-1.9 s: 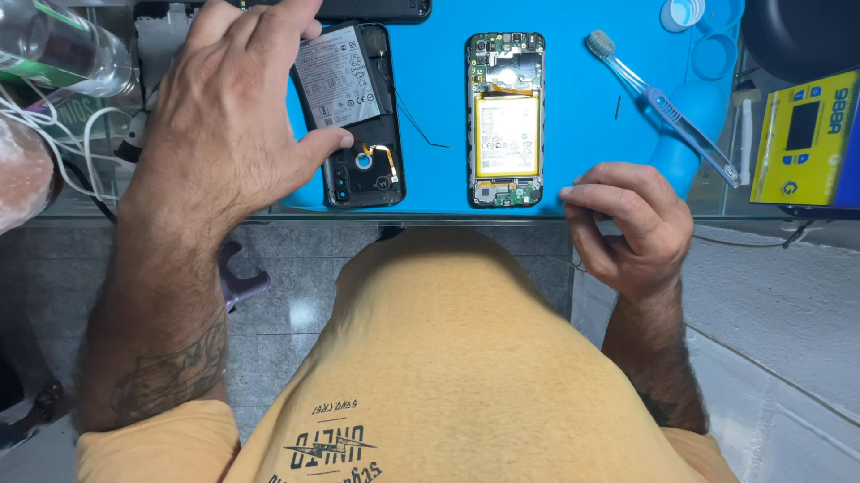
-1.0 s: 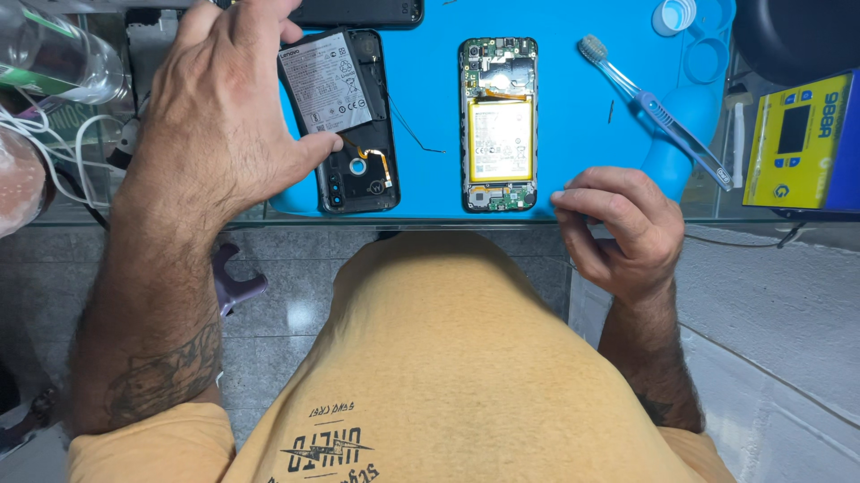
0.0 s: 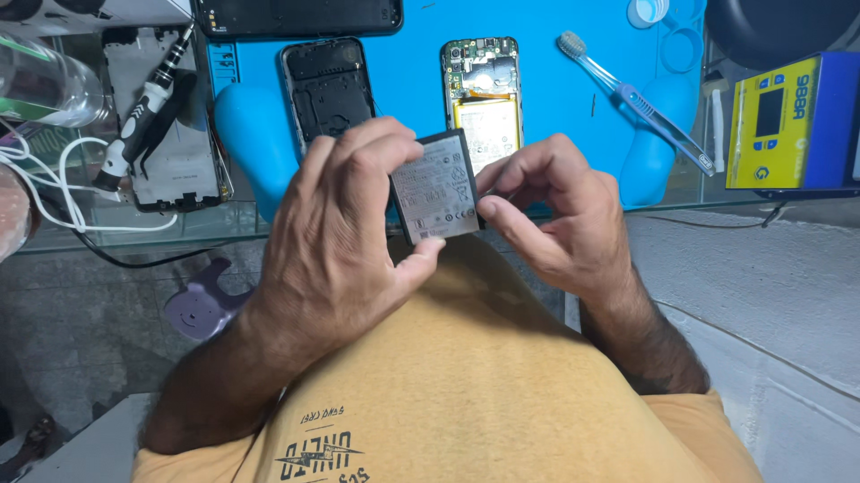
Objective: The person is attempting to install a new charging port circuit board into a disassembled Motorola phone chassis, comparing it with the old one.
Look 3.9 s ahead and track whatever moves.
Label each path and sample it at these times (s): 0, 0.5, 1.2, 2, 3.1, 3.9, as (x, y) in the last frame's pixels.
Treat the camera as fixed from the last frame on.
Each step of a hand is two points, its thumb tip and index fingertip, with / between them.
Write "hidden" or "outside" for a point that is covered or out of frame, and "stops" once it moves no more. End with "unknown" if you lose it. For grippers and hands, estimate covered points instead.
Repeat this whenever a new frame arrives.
gray phone battery: (433, 188) (436, 201) (448, 214) (390, 167) (206, 262) (230, 158)
left hand: (434, 230)/(407, 148) (447, 251)/(412, 156) (467, 255)/(436, 165) (414, 229)/(355, 108) (254, 296)/(144, 215) (263, 210)/(174, 105)
right hand: (484, 201)/(510, 190) (466, 210)/(513, 203) (477, 224)/(525, 219) (561, 178)/(576, 172) (556, 166)/(569, 168) (554, 164)/(567, 166)

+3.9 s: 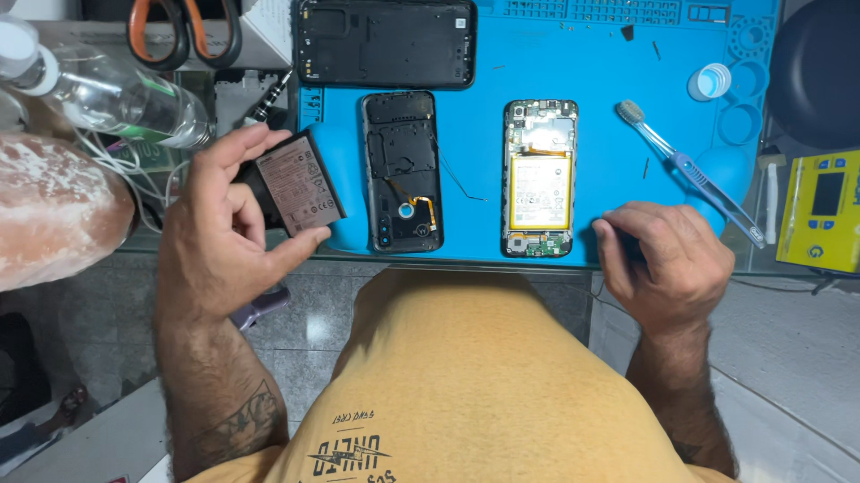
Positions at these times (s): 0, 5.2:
gray phone battery: (300, 184) (283, 176)
left hand: (320, 231)/(261, 136) (409, 270)/(393, 278)

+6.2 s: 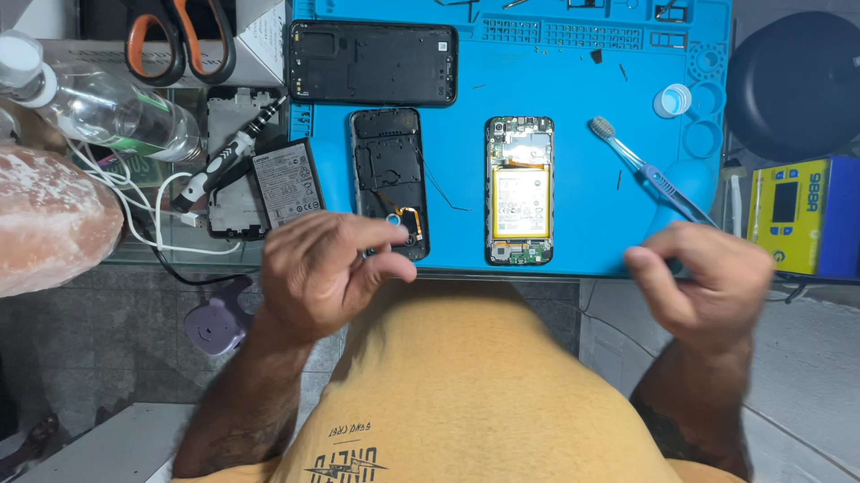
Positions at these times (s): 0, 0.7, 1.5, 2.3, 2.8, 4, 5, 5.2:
small black plastic speaker cover: (384, 125) (384, 125) (402, 119) (395, 118) (387, 97) (480, 303) (326, 165) (354, 150)
thin black antenna cable: (437, 188) (437, 188) (437, 188) (437, 188) (437, 188) (437, 188) (437, 188) (430, 168)
left hand: (412, 260)/(400, 241) (391, 144)/(379, 124) (368, 107)/(365, 134) (373, 111)/(356, 139) (363, 86)/(350, 113) (491, 325)/(489, 283) (347, 177)/(312, 145) (367, 171)/(337, 134)
right hand: (646, 254)/(648, 281) (589, 237)/(616, 270) (586, 235)/(619, 269) (586, 235)/(617, 270) (585, 235)/(615, 270) (549, 315)/(542, 304) (429, 192)/(449, 188) (453, 192)/(468, 193)

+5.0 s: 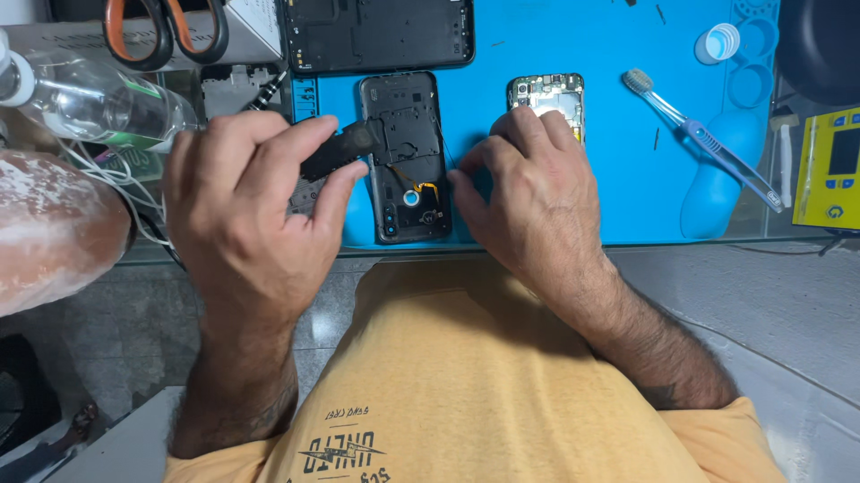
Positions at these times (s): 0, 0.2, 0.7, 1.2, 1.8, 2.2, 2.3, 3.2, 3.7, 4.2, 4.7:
small black plastic speaker cover: (341, 149) (368, 130) (387, 117) (379, 121) stops
left hand: (366, 161)/(328, 130) (385, 153)/(352, 114) (412, 153)/(380, 97) (567, 288)/(558, 277) (501, 303)/(500, 290) (472, 306)/(466, 296) (463, 304)/(460, 295) (440, 300)/(434, 293) (388, 423)/(306, 276) (292, 429)/(186, 284) (479, 309)/(442, 315)
right hand: (453, 171)/(475, 164) (479, 168)/(496, 169) (622, 179)/(632, 175) (777, 165)/(770, 166) (620, 205)/(614, 210) (602, 193)/(600, 197) (603, 193)/(599, 197) (601, 206)/(606, 209) (721, 334)/(718, 238) outside (592, 241)/(623, 203)

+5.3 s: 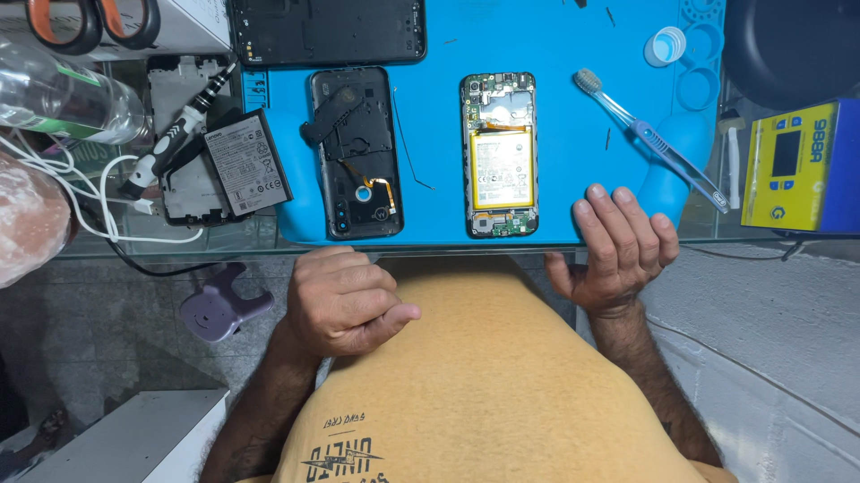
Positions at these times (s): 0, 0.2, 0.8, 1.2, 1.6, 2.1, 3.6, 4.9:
left hand: (418, 310)/(393, 317) (417, 308)/(395, 317) (415, 313)/(394, 322) (411, 320)/(390, 327) (409, 319)/(391, 327) (411, 318)/(395, 325) (418, 326)/(386, 326) (386, 336)/(365, 340)

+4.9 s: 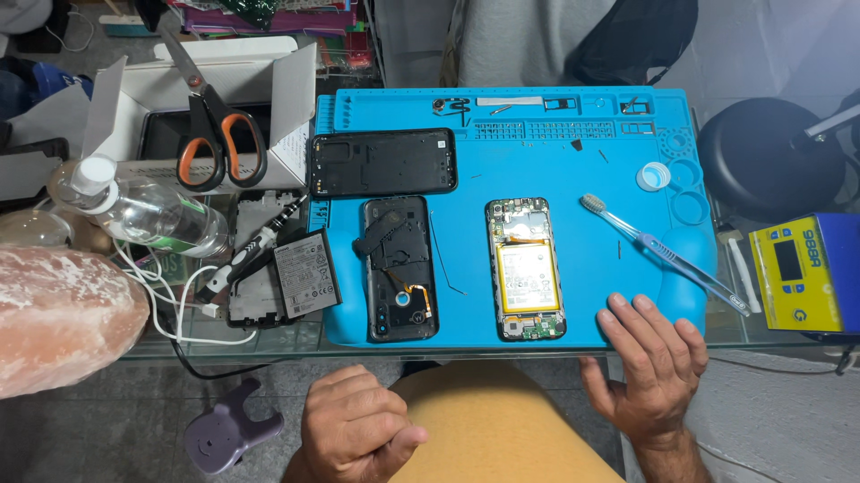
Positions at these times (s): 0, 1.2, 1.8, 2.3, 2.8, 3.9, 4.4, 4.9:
left hand: (425, 431)/(401, 440) (410, 417)/(390, 431) (333, 445)/(313, 450) outside outside outside outside outside
right hand: (588, 351)/(604, 317) (586, 346)/(602, 312) (593, 375)/(609, 315) (575, 374)/(597, 321) (509, 435)/(535, 379) (353, 446)/(358, 429) (352, 441)/(364, 432) (343, 468)/(364, 455)

